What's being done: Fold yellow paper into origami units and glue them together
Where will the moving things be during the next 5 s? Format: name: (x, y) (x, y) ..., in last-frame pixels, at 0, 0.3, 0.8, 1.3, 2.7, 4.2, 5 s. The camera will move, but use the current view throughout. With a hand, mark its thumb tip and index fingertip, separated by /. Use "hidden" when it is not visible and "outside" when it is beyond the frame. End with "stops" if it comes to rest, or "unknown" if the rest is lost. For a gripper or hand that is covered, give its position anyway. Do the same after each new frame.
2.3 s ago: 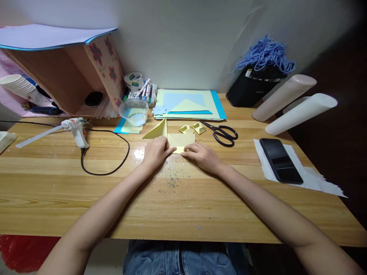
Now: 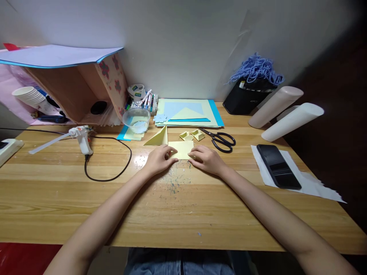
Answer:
yellow origami paper sheet: (181, 150) (181, 150) (181, 150) (182, 149) (186, 160) stops
left hand: (177, 159)/(176, 153) (168, 151)/(171, 147) (164, 150)/(170, 144) (178, 158)/(177, 154) (181, 161)/(188, 154) stops

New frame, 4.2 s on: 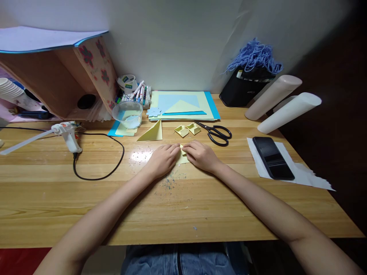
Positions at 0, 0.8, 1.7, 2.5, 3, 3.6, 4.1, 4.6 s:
right hand: (188, 153)/(182, 151) (188, 153)/(183, 153) (188, 154)/(184, 153) (190, 150)/(188, 153) (190, 152)/(196, 158) (190, 151)/(187, 150) (188, 154)/(182, 149) (193, 150)/(196, 156)

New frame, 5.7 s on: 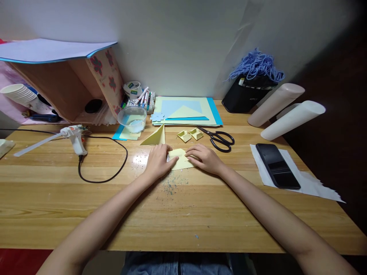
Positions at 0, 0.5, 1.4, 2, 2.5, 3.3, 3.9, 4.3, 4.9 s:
left hand: (177, 157)/(171, 152) (173, 151)/(168, 149) (173, 155)/(172, 154) (175, 159)/(178, 160) (175, 160)/(180, 159) (176, 161)/(180, 161) (179, 164)/(179, 162) (177, 158)/(178, 160) (176, 159)/(178, 153)

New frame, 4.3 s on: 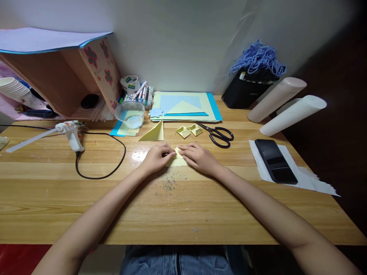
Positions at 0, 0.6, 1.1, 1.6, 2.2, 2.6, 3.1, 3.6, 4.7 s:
left hand: (175, 153)/(176, 156) (175, 155)/(177, 149) (174, 155)/(179, 150) (174, 156)/(180, 153) (174, 156)/(176, 157) (172, 156)/(173, 159) (173, 158)/(170, 160) (173, 156)/(170, 159) (177, 157)/(171, 152)
right hand: (185, 157)/(178, 154) (185, 157)/(179, 154) (183, 160)/(179, 153) (183, 160)/(179, 154) (183, 160)/(178, 154) (183, 160)/(179, 154) (183, 160)/(179, 154) (183, 159)/(179, 154) (186, 154)/(187, 151)

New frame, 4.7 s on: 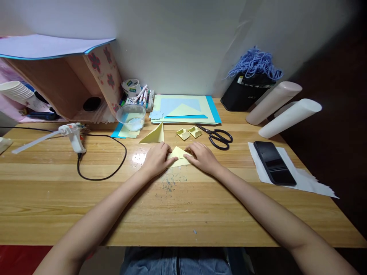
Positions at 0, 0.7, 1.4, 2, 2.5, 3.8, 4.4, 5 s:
left hand: (177, 159)/(171, 154) (177, 161)/(175, 151) (176, 159)/(177, 158) (175, 159)/(175, 162) (177, 159)/(174, 162) (176, 155)/(171, 158) (176, 155)/(175, 152) (177, 158)/(179, 154)
right hand: (186, 156)/(186, 153) (185, 157)/(186, 154) (187, 156)/(185, 152) (188, 161)/(188, 162) (185, 160)/(188, 161) (182, 156)/(189, 158) (183, 156)/(187, 156) (183, 161)/(178, 162)

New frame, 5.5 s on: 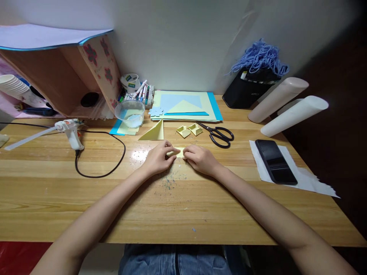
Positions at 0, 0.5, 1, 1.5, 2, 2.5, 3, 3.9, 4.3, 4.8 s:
yellow origami paper sheet: (179, 153) (181, 152) (179, 152) (179, 153) (180, 153) (179, 151) (180, 154) (179, 161) stops
left hand: (175, 156)/(180, 152) (173, 156)/(182, 153) (169, 157)/(180, 154) (168, 157)/(180, 154) (169, 157)/(181, 154) (178, 158)/(180, 149) (174, 150)/(176, 154) (181, 159)/(182, 159) (181, 158)/(181, 160) (182, 159)/(180, 162)
right hand: (187, 156)/(185, 161) (194, 157)/(188, 161) (184, 160)/(178, 158) (186, 158)/(184, 160) (194, 157)/(190, 161) (189, 156)/(183, 155) (188, 152)/(183, 149) (187, 155)/(184, 156) stops

